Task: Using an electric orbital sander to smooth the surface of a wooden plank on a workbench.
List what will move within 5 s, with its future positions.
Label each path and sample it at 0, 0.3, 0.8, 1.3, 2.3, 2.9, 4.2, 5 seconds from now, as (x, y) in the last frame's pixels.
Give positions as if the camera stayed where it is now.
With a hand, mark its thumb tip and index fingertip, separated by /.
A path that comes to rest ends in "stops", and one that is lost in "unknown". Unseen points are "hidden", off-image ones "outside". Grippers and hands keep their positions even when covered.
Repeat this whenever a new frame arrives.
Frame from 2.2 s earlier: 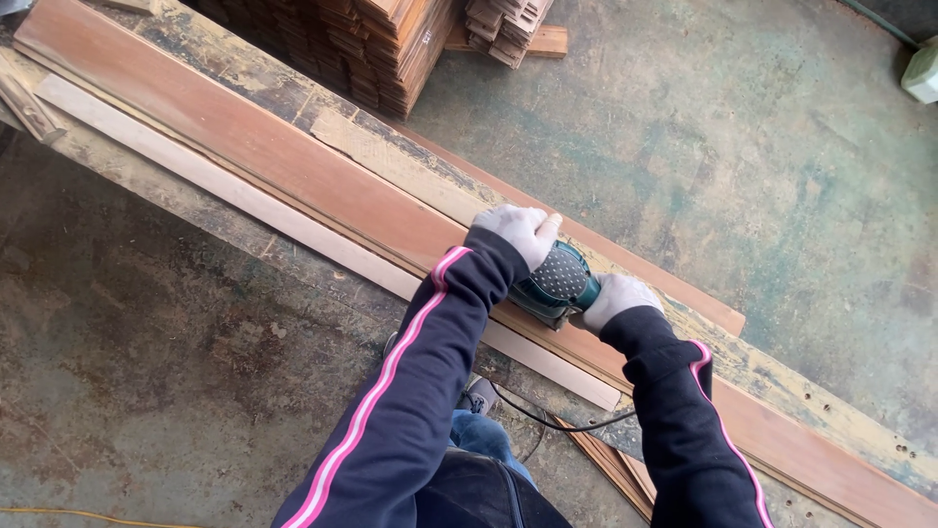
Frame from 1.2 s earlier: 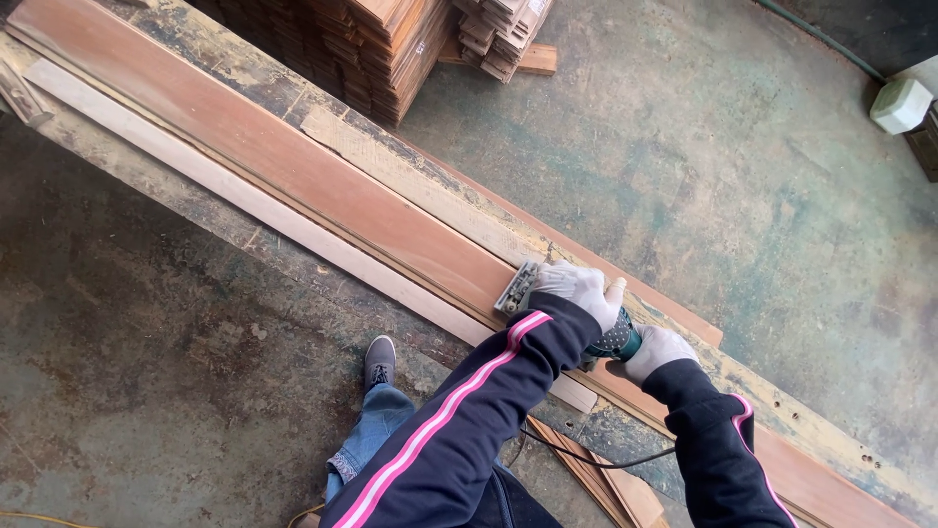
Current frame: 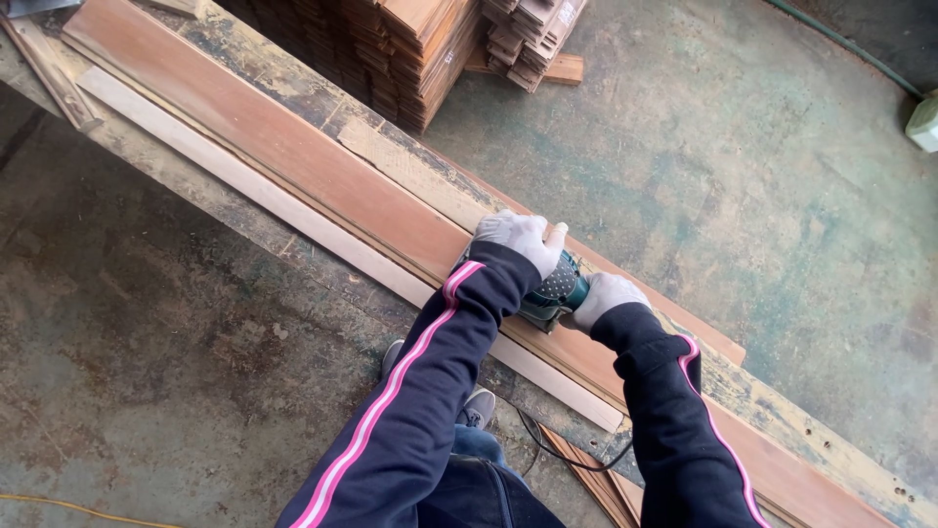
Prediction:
teal electric orbital sander: (545, 283) (514, 256) (475, 242) (526, 285) (681, 385) (699, 395) (581, 304) (555, 282)
left hand: (563, 227)/(539, 234) (528, 197)/(506, 205) (489, 183)/(471, 198) (536, 228)/(512, 234) (718, 355)/(681, 353) (734, 373)/(694, 363) (603, 266)/(573, 266) (569, 239)/(544, 238)
right hand: (563, 323)/(577, 303) (535, 296)/(546, 276) (501, 280)/(515, 267) (545, 321)/(555, 304) (701, 431)/(711, 414) (715, 438)/(722, 419) (605, 345)/(617, 325) (577, 323)/(587, 305)

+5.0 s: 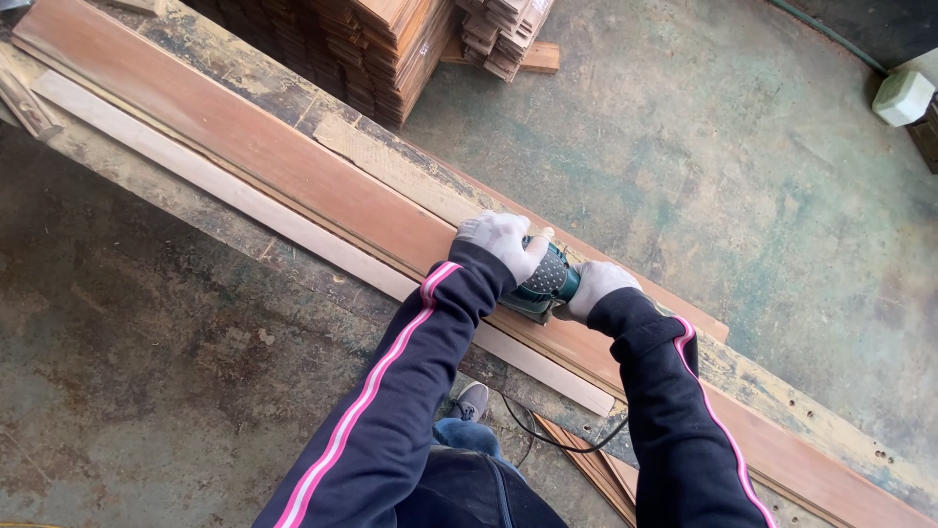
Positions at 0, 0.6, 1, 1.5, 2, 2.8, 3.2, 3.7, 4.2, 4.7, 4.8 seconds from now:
teal electric orbital sander: (536, 276) (555, 289) (523, 279) (629, 337) (655, 357) (504, 286) (553, 325) (632, 379) (559, 337) (466, 286) (478, 289)
left hand: (548, 232)/(523, 232) (569, 249)/(544, 249) (538, 233)/(514, 235) (656, 301)/(623, 302) (686, 329)/(653, 324) (513, 247)/(493, 249) (564, 285)/(540, 287) (656, 355)/(624, 350) (578, 307)/(552, 306) (479, 244)/(460, 247) (487, 249)/(467, 252)
right hand: (560, 316)/(570, 297) (576, 328)/(585, 309) (548, 315)/(558, 299) (641, 380)/(656, 363) (669, 402)/(681, 386) (529, 324)/(539, 306) (573, 363)/(580, 343) (648, 421)/(658, 401) (577, 376)/(590, 358) (499, 317)/(502, 295) (506, 323)/(512, 306)

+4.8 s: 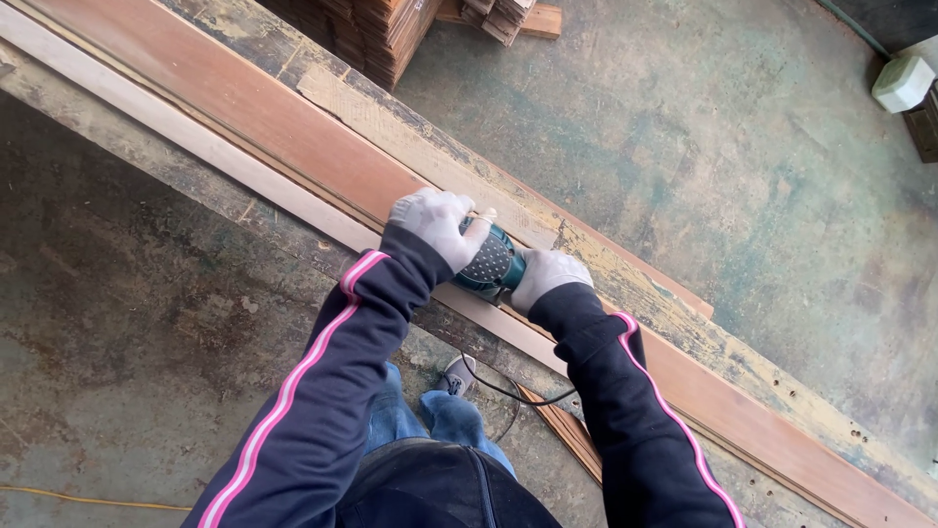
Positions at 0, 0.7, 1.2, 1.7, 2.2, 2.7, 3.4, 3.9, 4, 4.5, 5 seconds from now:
teal electric orbital sander: (478, 257) (635, 357) (705, 381) (666, 338) (533, 271) (534, 269) (724, 427) (709, 427) (689, 410) (557, 319) (630, 385)
left hand: (491, 213)/(467, 216) (668, 329)/(632, 323) (744, 357)/(704, 351) (699, 309)/(662, 305) (550, 231)/(526, 230) (558, 234)/(540, 230) (772, 405)/(733, 391) (752, 408)/(715, 392) (730, 385)/(693, 374) (581, 283)/(565, 276) (658, 351)/(636, 343)
right hand: (506, 292)/(513, 275) (641, 395)/(657, 376) (713, 420)/(726, 400) (678, 382)/(687, 357) (562, 307)/(565, 287) (569, 311)/(565, 300) (713, 469)/(727, 455) (702, 471)/(716, 450) (688, 452)/(701, 434) (594, 359)/(589, 345) (665, 426)/(653, 406)

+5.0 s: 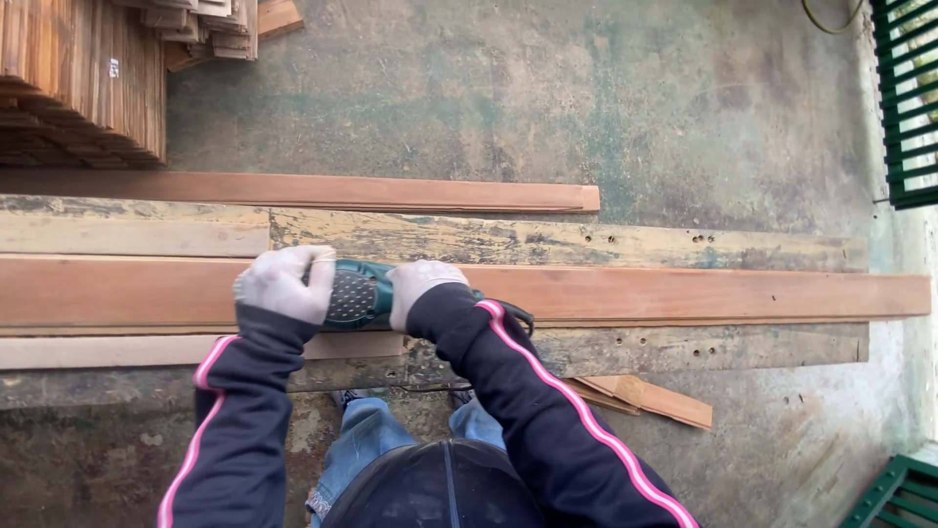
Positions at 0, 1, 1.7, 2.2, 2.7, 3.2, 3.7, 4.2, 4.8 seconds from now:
teal electric orbital sander: (340, 293) (655, 283) (520, 294) (549, 301) (636, 312) (481, 310) (368, 302) (290, 309) (256, 303)
left hand: (329, 251)/(324, 255) (667, 255)/(638, 261) (517, 258)/(495, 265) (547, 267)/(524, 277) (644, 281)/(618, 286) (470, 275)/(452, 285) (342, 260)/(337, 270) (252, 266)/(255, 277) (211, 260)/(219, 270)
right hand: (403, 310)/(397, 298) (676, 308)/(677, 288) (549, 316)/(552, 289) (581, 321)/(579, 299) (651, 334)/(662, 314) (511, 332)/(511, 298) (409, 321)/(411, 292) (343, 324)/(339, 299) (314, 320)/(318, 297)

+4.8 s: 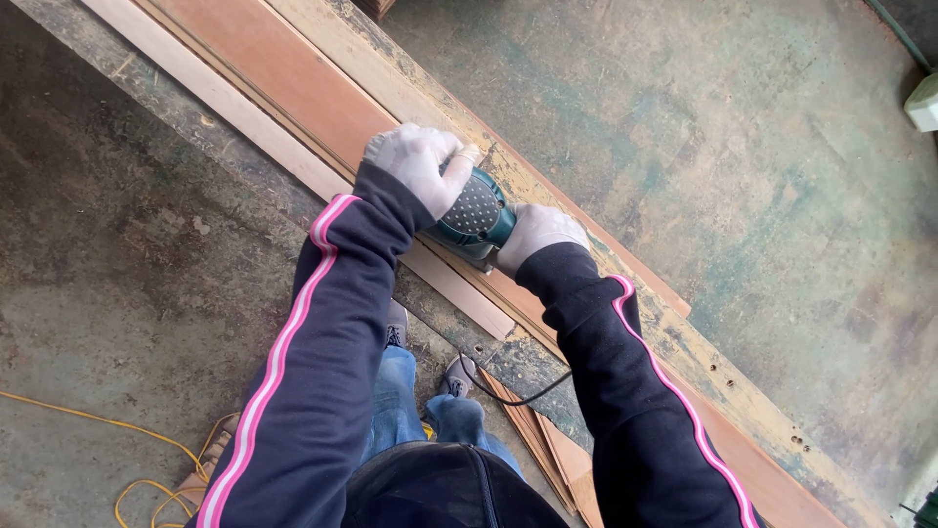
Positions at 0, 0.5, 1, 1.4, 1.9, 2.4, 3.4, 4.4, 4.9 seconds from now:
teal electric orbital sander: (463, 208) (569, 277) (646, 333) (711, 392) (777, 456) (773, 457) (716, 397) (656, 321) (622, 282)
left hand: (472, 149)/(459, 159) (593, 229)/(567, 229) (680, 296)/(651, 289) (758, 363)/(720, 351) (831, 447)/(789, 428) (826, 445)/(786, 426) (759, 377)/(723, 363) (690, 286)/(659, 281) (649, 237)/(617, 237)
right hand: (493, 258)/(504, 240) (585, 321)/(600, 303) (657, 379)/(671, 364) (712, 433)/(721, 413) (769, 496)/(786, 481) (765, 494)/(778, 471) (715, 439)/(727, 417) (665, 367)/(676, 339) (631, 327)/(646, 305)

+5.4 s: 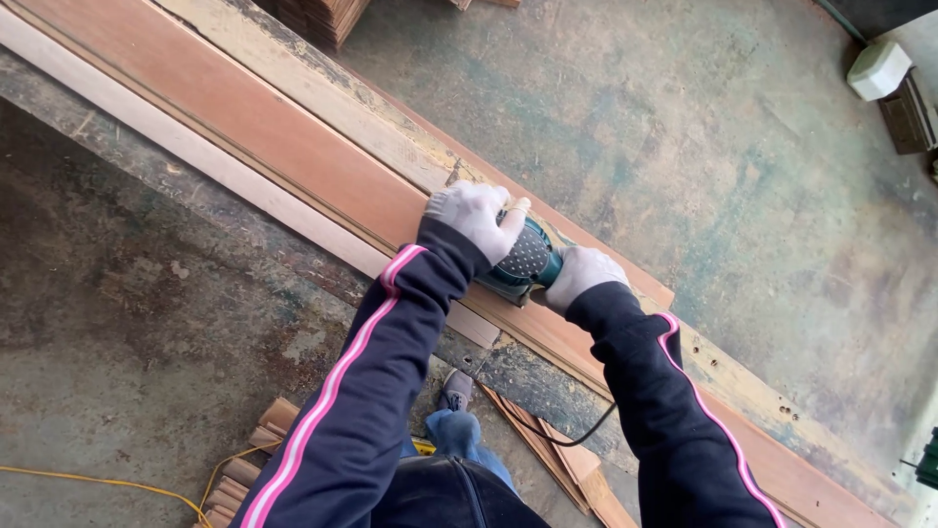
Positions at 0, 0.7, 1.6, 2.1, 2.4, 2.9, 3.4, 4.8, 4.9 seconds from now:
teal electric orbital sander: (511, 254) (436, 224) (651, 389) (759, 466) (801, 510) (781, 496) (760, 474) (709, 429) (710, 428)
left hand: (525, 204)/(504, 209) (439, 174)/(434, 171) (678, 355)/(660, 347) (802, 450)/(766, 433) outside/(828, 483) outside/(831, 469) outside/(802, 442) (733, 490)/(740, 387) (733, 489)/(738, 383)
right hand: (534, 296)/(552, 279) (474, 266)/(482, 252) (682, 431)/(676, 413) (763, 503)/(764, 484) outside/(798, 518) (780, 525)/(784, 503) (762, 505)/(766, 482) (725, 468)/(725, 440) (725, 465)/(726, 440)

